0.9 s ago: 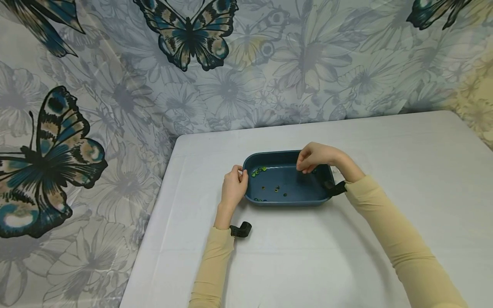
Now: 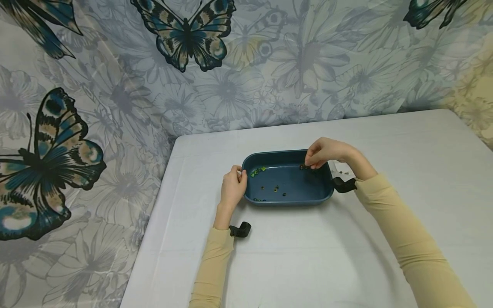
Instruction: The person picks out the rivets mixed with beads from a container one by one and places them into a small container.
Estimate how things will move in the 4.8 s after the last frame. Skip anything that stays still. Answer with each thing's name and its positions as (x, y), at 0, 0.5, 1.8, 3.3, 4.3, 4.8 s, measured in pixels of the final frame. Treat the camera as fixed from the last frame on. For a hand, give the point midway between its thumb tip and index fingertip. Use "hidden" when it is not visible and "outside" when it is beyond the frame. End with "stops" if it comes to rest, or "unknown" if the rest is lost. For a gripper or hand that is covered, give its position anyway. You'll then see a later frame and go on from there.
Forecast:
small dark metal rivet: (307, 166) (314, 163) (335, 162) (346, 163) (342, 170) (342, 170)
right hand: (314, 164) (321, 161) (342, 159) (354, 160) (356, 159) (351, 157)

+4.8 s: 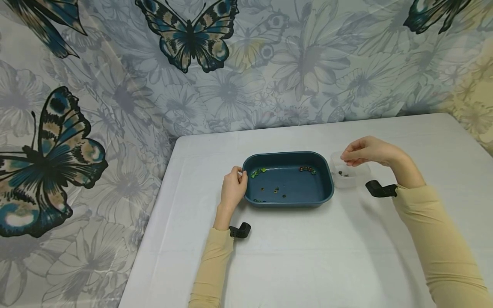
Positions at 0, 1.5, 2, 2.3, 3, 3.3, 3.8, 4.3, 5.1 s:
right hand: (351, 159) (318, 159) (311, 163) (308, 165) (302, 168) (299, 170) (295, 175) (293, 180) (289, 188)

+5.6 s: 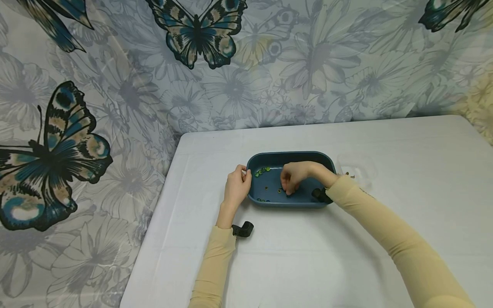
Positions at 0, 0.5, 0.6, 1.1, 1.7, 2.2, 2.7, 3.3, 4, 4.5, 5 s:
small dark metal rivet: (288, 196) hidden hidden hidden hidden hidden (288, 197) (285, 193) (284, 188) (287, 183) (293, 179)
right hand: (294, 192) (293, 195) (293, 195) (294, 197) (295, 198) (295, 198) (294, 197) (292, 192) (290, 187) (294, 183) (301, 179)

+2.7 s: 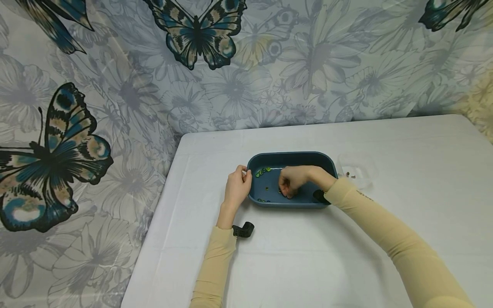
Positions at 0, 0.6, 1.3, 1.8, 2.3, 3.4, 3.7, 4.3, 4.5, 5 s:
small dark metal rivet: (288, 197) (286, 193) (284, 188) (287, 184) (293, 179) (308, 170) (315, 167) (324, 165) (328, 165) (337, 164)
right hand: (295, 197) (292, 193) (291, 187) (295, 183) (301, 179) (316, 170) (322, 168) (332, 165) (337, 164) (346, 163)

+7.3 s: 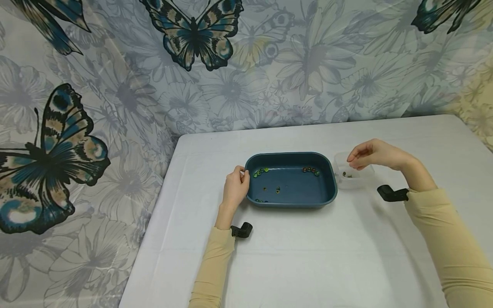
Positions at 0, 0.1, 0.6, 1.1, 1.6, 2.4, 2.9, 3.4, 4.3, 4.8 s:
right hand: (359, 163) (360, 163) (356, 159) (339, 157) (327, 157) (308, 163) (299, 167) (292, 172) (286, 180) (284, 184)

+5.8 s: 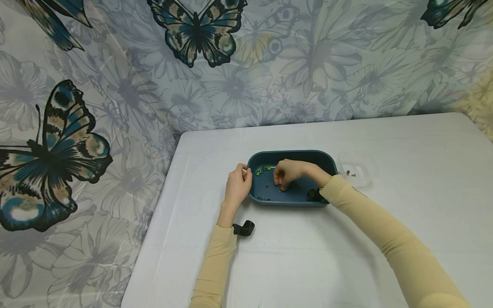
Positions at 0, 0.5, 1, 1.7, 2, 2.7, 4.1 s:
small dark metal rivet: (280, 187) (281, 186) (281, 186) (282, 186) (282, 186) (284, 183) (294, 174)
right hand: (286, 188) (287, 189) (288, 189) (290, 187) (290, 187) (292, 182) (302, 174)

